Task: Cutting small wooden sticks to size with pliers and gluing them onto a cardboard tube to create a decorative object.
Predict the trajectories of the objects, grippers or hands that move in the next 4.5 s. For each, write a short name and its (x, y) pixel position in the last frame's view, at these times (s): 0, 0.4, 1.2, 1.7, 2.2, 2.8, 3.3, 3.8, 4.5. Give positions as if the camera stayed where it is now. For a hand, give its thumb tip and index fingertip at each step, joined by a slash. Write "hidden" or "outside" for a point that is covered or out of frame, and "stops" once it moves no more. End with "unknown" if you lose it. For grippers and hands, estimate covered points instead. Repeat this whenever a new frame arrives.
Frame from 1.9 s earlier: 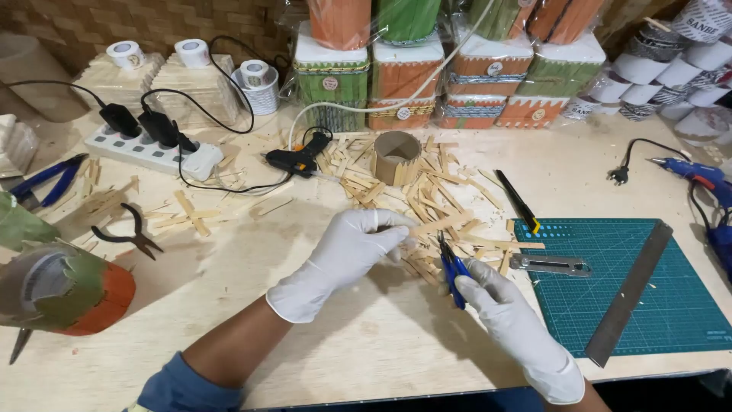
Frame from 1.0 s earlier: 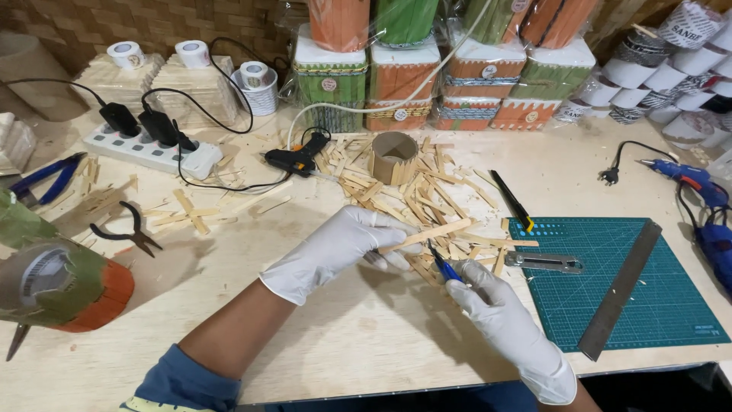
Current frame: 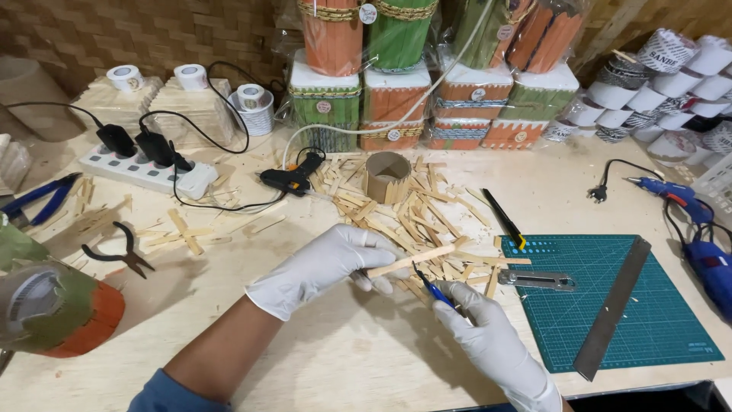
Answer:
blue-handled cutting pliers: (436, 293) (439, 297) (449, 297) (468, 312) stops
stick-covered cardboard tube: (388, 177) (388, 177) (388, 177) (388, 177) (388, 177) (388, 177) (388, 177) (401, 172) (390, 224)
flat wooden craft stick: (412, 260) (410, 264) (411, 254) (416, 258) (422, 263) (414, 265) (470, 262) (471, 268) (454, 274)
left hand: (395, 258)/(404, 264) (405, 282)/(404, 269) (410, 275)/(412, 265) (415, 279)/(413, 274) (421, 277)/(419, 267) (410, 265)/(405, 255) (380, 196)/(384, 172) (391, 190)/(386, 179) (393, 248)/(362, 255)
right hand: (437, 305)/(428, 289) (433, 310)/(436, 287) (447, 305)/(447, 284) (426, 292)/(411, 291) (430, 304)/(437, 299) (441, 292)/(434, 296) (482, 297)/(484, 287) (498, 295)/(503, 287) (496, 289)/(501, 279)

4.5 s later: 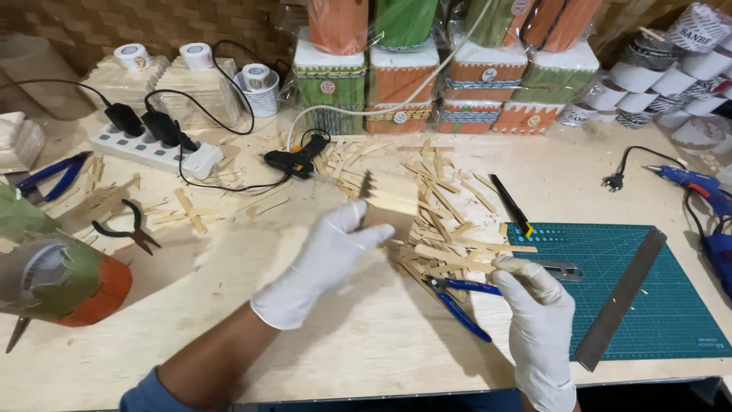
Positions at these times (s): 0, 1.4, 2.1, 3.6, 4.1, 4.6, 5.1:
stick-covered cardboard tube: (389, 206) (456, 260) (455, 261) (424, 232) stops
flat wooden craft stick: (453, 259) (466, 284) (467, 282) (447, 253) stops
left hand: (391, 230)/(358, 236) (448, 290)/(459, 270) (446, 279)/(458, 252) (419, 248)/(423, 232) (415, 254)/(415, 239) (415, 257)/(418, 238) (416, 259)/(420, 236)
right hand: (495, 275)/(500, 265) (507, 300)/(512, 306) (508, 300)/(514, 308) (455, 313)/(472, 271) (474, 326)/(451, 314) (468, 316)/(461, 279) (470, 319)/(462, 290)

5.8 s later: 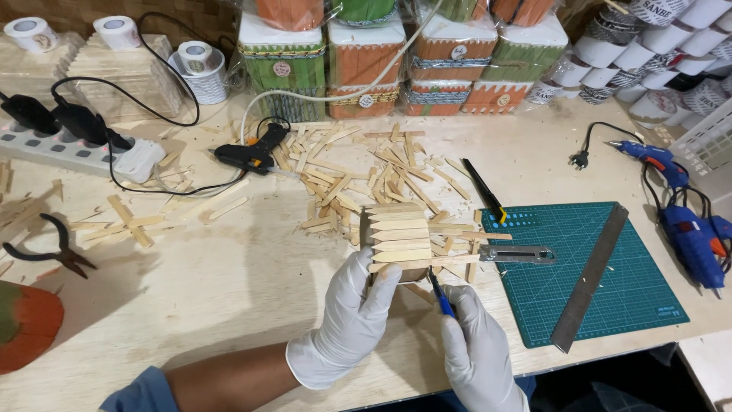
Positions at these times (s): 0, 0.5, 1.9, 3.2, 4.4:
blue-handled cutting pliers: (441, 298) (440, 296) (451, 293) (505, 289) (598, 268)
stick-covered cardboard tube: (397, 243) (397, 243) (405, 251) (316, 258) (316, 258)
flat wooden craft stick: (424, 263) (424, 262) (441, 258) (515, 258) (511, 269)
left hand: (394, 268)/(393, 246) (394, 270)/(379, 246) (403, 268)/(388, 274) (488, 236)/(485, 238) (486, 253)/(487, 260)
right hand: (449, 317)/(440, 290) (442, 315)/(440, 296) (455, 315)/(444, 300) (509, 308)/(497, 288) (545, 264)/(559, 280)

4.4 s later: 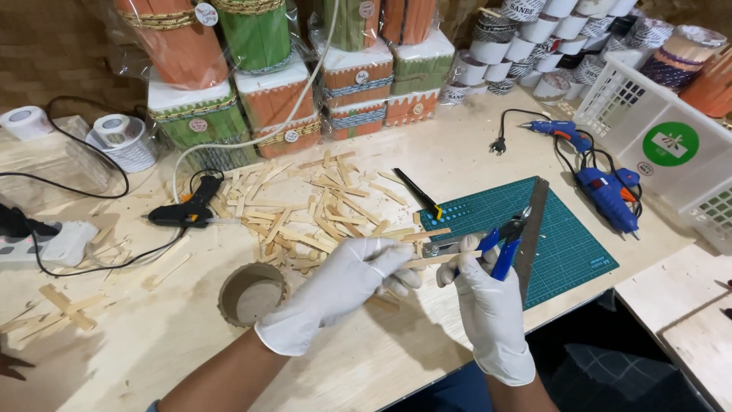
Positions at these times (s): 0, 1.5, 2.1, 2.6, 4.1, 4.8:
blue-handled cutting pliers: (507, 240) (441, 294) (442, 294) (441, 294) (427, 289) (483, 248)
flat wooden craft stick: (437, 260) (433, 258) (432, 260) (432, 263) (416, 249) (429, 265)
left hand: (409, 251)/(418, 257) (403, 280)/(416, 271) (398, 282)/(418, 272) (398, 281)/(416, 266) (384, 262)/(395, 262) (394, 271)/(408, 257)
right hand: (465, 248)/(479, 260) (447, 311)/(430, 303) (446, 308)/(427, 289) (443, 308)/(429, 295) (421, 303)/(417, 284) (467, 260)/(457, 252)

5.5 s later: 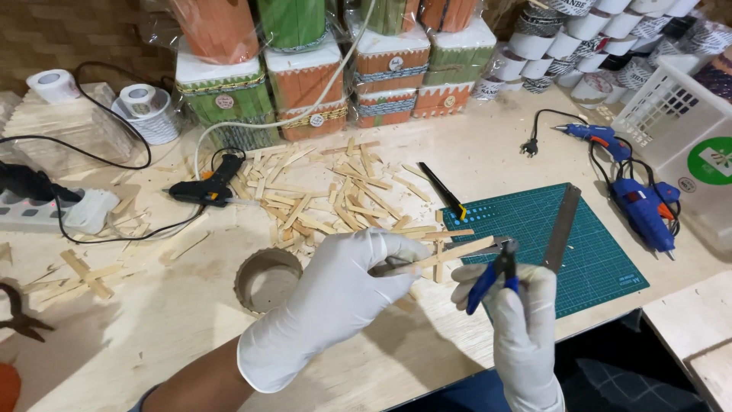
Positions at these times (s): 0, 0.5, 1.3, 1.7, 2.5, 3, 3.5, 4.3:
blue-handled cutting pliers: (499, 272) (454, 297) (459, 304) (459, 305) (437, 287) (509, 247) (498, 244) (446, 289)
flat wooden craft stick: (446, 255) (444, 260) (448, 270) (450, 270) (432, 250) (449, 264) (436, 269) (397, 247)
left hand: (411, 274)/(425, 255) (405, 283)/(425, 267) (412, 289)/(433, 282) (415, 288)/(431, 270) (411, 259)/(416, 259) (416, 278)/(427, 269) (422, 277)/(431, 269) (404, 237)/(400, 236)
right hand: (505, 290)/(500, 282) (463, 312)/(462, 308) (457, 313)/(444, 288) (454, 311)/(439, 314) (433, 296)/(428, 309) (475, 261)/(484, 245) (461, 250)/(472, 238) (424, 304)/(438, 277)

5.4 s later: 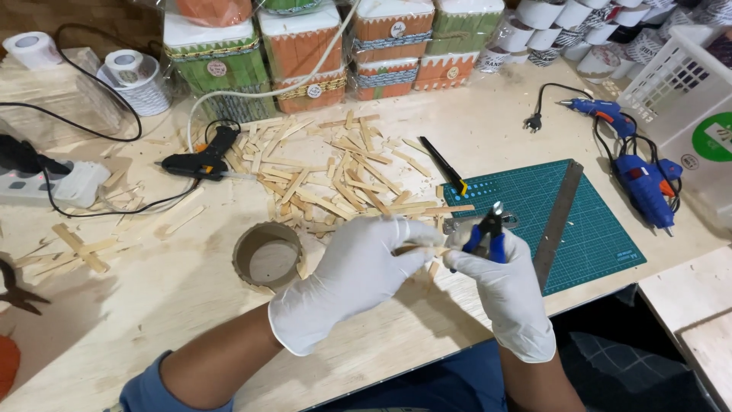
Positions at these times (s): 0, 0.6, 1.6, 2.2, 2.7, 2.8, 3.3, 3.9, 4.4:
blue-handled cutting pliers: (486, 235) (492, 253) (459, 272) (440, 271) (446, 265) (429, 267) (432, 282) (422, 288) (420, 296)
flat wooden craft stick: (432, 250) (428, 230) (387, 264) (361, 301) (413, 275) (392, 277) (369, 256) (385, 277) (386, 280)
left hand: (423, 249)/(439, 234) (429, 240)/(449, 245) (390, 282)/(398, 279) (354, 312)/(342, 302) (408, 303)/(407, 268) (394, 277)/(400, 262) (375, 267)/(385, 271) (386, 287)/(392, 297) (387, 291)/(390, 297)
right hand: (438, 256)/(456, 237) (465, 255)/(464, 248) (445, 276)/(447, 261) (435, 279)/(427, 250) (415, 291)/(422, 267) (405, 286)/(406, 271) (448, 249)/(401, 246) (425, 305)/(412, 279) (415, 306)/(406, 282)

